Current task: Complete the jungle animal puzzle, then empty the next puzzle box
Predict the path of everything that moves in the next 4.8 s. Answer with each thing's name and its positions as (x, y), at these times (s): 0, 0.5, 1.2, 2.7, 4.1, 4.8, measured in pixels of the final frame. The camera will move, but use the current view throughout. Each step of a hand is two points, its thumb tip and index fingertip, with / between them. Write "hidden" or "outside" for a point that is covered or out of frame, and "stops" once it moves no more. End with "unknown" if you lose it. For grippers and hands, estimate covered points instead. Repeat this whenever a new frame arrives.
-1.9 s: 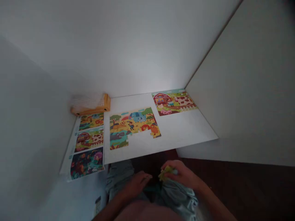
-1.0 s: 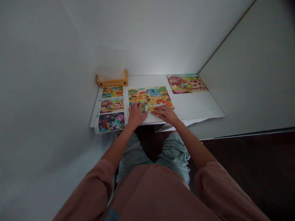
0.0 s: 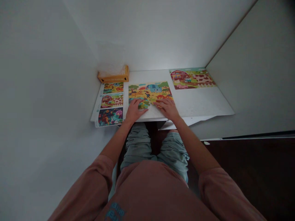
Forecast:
orange lion puzzle piece: hidden (175, 96) (176, 101) (176, 101) (176, 101) (178, 105)
left hand: (147, 109)/(146, 100) (144, 109)/(144, 101) (146, 109)/(145, 102) (146, 108)/(145, 102) (147, 111)/(151, 107) (148, 112)/(152, 107)
right hand: (160, 107)/(156, 103) (178, 99)/(176, 94) (159, 107)/(157, 101) (158, 111)/(156, 104) (156, 112)/(153, 107) (178, 112)/(179, 102)

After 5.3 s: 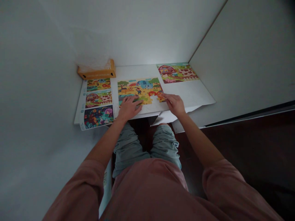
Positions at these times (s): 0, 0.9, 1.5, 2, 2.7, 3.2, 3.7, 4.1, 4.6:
jungle animal puzzle: (140, 90) (140, 90) (138, 91) (142, 89) (140, 79) (139, 78) (139, 78) (138, 78) (138, 76)
orange lion puzzle piece: (162, 97) (155, 100) hidden hidden hidden hidden hidden hidden hidden
left hand: (142, 106)/(145, 101) (140, 107)/(143, 102) (138, 103)/(131, 92) (142, 100)/(135, 92) (139, 87)/(133, 79) (138, 85)/(134, 80) (138, 93)/(134, 85) (137, 95)/(135, 87) (139, 92)/(135, 84)
right hand: (170, 101)/(164, 95) (156, 106)/(153, 98) (151, 96)/(153, 87) (154, 94)/(155, 86) unknown

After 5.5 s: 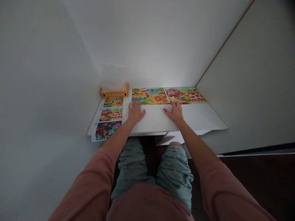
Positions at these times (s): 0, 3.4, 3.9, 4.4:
jungle animal puzzle: (149, 96) (158, 98) stops
orange puzzle box: (115, 93) hidden (158, 120) (155, 119)
right hand: (167, 109)/(171, 103) (165, 120)/(167, 108) (174, 130)/(167, 120) (165, 102)/(164, 98)

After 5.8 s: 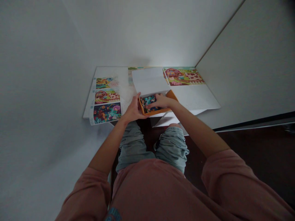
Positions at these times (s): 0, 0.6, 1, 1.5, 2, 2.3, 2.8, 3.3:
large stack of dark teal puzzle pieces: (150, 103) (146, 101) (149, 99) (187, 84) (182, 94) (181, 98) (180, 96) (179, 93)
right hand: (153, 106)/(154, 97) (148, 108)/(150, 96) (151, 104)/(153, 92) (184, 87)/(192, 78) (183, 95)/(186, 89) (185, 90)/(191, 84) (189, 97)/(189, 90) (183, 94)/(185, 87)

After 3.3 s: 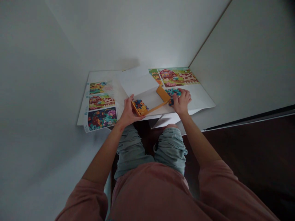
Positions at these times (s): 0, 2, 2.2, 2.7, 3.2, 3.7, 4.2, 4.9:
orange puzzle box: (150, 101) (146, 98) (147, 94) (144, 85) (124, 84) (101, 87) (99, 77) (92, 79)
clear bubble wrap: (114, 91) (114, 91) (114, 91) (114, 91) (114, 91) (114, 91) (114, 91) (117, 81)
small bunch of blue and orange puzzle pieces: (141, 106) hidden (194, 93) (192, 95) stops
left hand: (146, 117)/(136, 96) (144, 116)/(133, 95) (144, 113)/(131, 94) (143, 110)/(125, 98) (126, 115)/(92, 107) (100, 110)/(77, 102) (105, 92)/(87, 83) (125, 96)/(124, 88)

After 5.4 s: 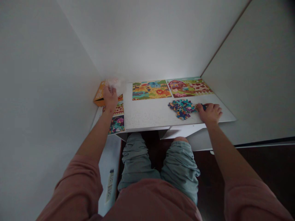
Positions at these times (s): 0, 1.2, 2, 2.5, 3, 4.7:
clear bubble wrap: (114, 84) (150, 134) outside (182, 150) (166, 148) (147, 151)
left hand: (116, 89)/(113, 88) (142, 125)/(143, 117) (175, 132)/(177, 114) (166, 148)/(167, 136) (157, 147)/(154, 135) (136, 160)/(132, 141)
right hand: (202, 107)/(206, 105) (156, 138)/(155, 120) outside (188, 152)/(194, 141) unknown

